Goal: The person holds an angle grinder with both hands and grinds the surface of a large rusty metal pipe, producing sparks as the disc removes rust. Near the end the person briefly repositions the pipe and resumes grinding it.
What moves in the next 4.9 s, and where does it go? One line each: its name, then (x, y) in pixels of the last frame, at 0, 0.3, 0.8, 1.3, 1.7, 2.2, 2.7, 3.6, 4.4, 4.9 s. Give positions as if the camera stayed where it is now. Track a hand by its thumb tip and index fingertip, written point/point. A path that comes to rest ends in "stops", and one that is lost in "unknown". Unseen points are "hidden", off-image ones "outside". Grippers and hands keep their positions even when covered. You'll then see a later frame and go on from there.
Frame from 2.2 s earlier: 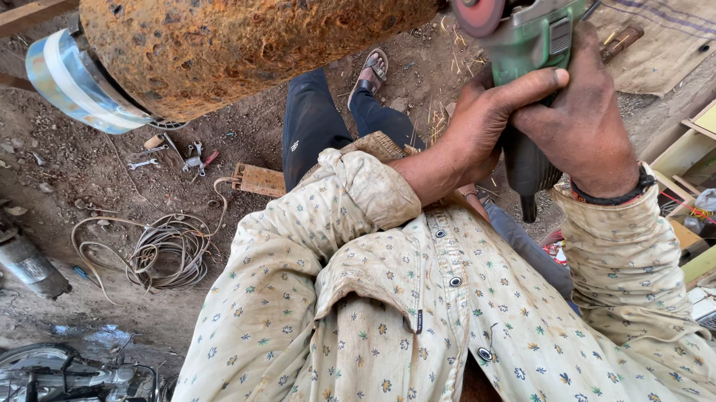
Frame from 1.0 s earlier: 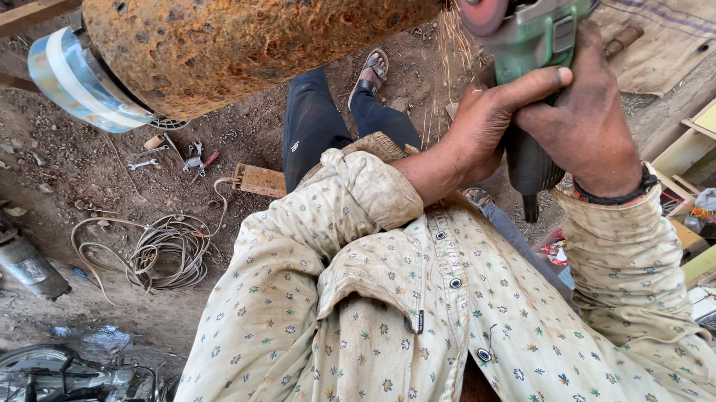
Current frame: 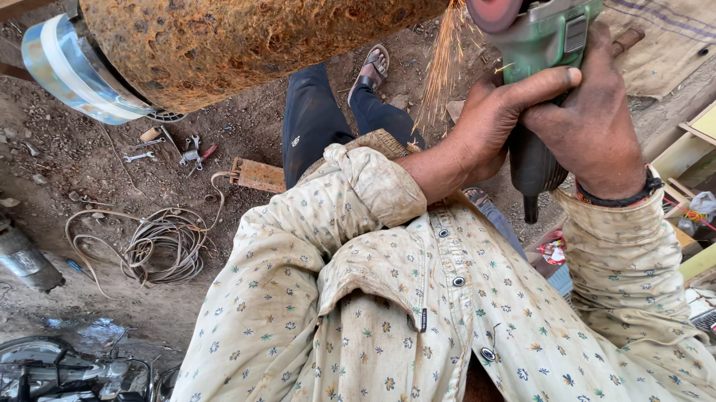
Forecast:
green angle grinder: (537, 85) (539, 84) (540, 84) (539, 82) (538, 81) (534, 81) (536, 81) (541, 80) (545, 76) (553, 73)
left hand: (563, 78)/(561, 60) (564, 77)/(566, 58) (567, 77)/(566, 61) (567, 75)/(569, 58) (569, 72)/(561, 50) (564, 73)/(564, 60) (568, 70)/(561, 54) (570, 69)/(560, 52) (577, 64)/(572, 50) (578, 63)/(587, 58)
right hand: (525, 100)/(567, 39) (529, 99)/(569, 31) (529, 98)/(571, 38) (526, 93)/(569, 32) (524, 95)/(570, 33) (524, 98)/(569, 32) (524, 93)/(567, 25) (529, 96)/(574, 29) (534, 90)/(585, 26) (539, 84)/(593, 16)

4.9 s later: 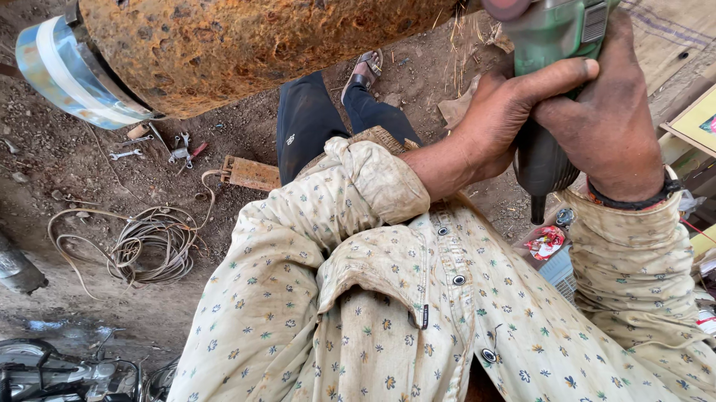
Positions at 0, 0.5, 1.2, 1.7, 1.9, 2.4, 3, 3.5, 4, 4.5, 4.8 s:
left hand: (575, 72)/(581, 65) (586, 69)/(584, 62) (577, 72)/(582, 66) (591, 68)/(593, 52) (581, 68)/(586, 57) (584, 62)/(584, 50) (587, 64)/(591, 47) (581, 71)/(588, 75) (578, 70)/(578, 61) (580, 61)/(590, 50) (582, 57)/(591, 50)
right hand: (536, 90)/(589, 26) (537, 94)/(588, 28) (540, 95)/(589, 28) (549, 100)/(601, 27) (545, 95)/(595, 34) (546, 90)/(594, 29) (544, 90)/(596, 31) (539, 91)/(590, 36) (543, 105)/(598, 23) (548, 89)/(594, 11) (550, 87)/(596, 9)

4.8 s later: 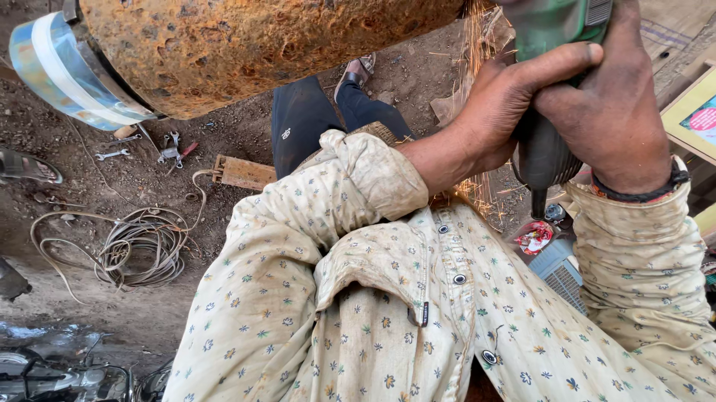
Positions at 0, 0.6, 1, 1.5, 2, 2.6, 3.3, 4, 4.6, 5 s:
left hand: (581, 57)/(588, 50) (588, 56)/(592, 45) (583, 50)/(588, 47) (591, 54)/(587, 43) (586, 57)/(584, 45) (592, 46)/(587, 30) (593, 42)/(587, 27) (576, 45)/(577, 44) (583, 48)/(573, 32) (575, 58)/(574, 55)
right hand: (549, 87)/(595, 10) (554, 85)/(598, 7) (549, 80)/outside (547, 82)/(599, 6) (541, 84)/(590, 5) (545, 71)/(588, 11) (551, 73)/(593, 6) (541, 75)/(581, 8) (538, 78)/(578, 2) (535, 81)/(577, 16)

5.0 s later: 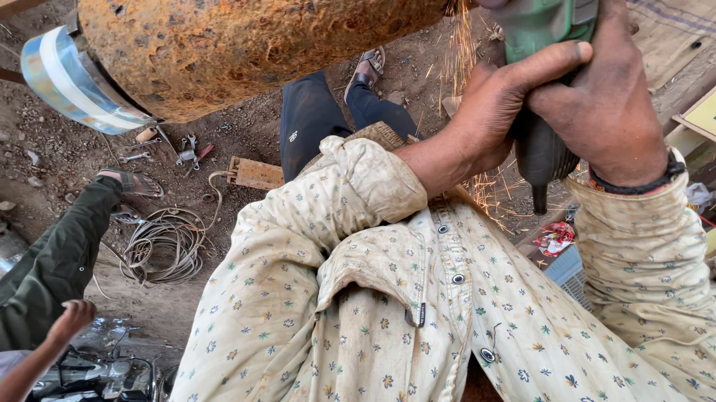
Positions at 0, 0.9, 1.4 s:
left hand: (573, 53)/(577, 50) (573, 53)/(571, 48) (575, 44)/(576, 34)

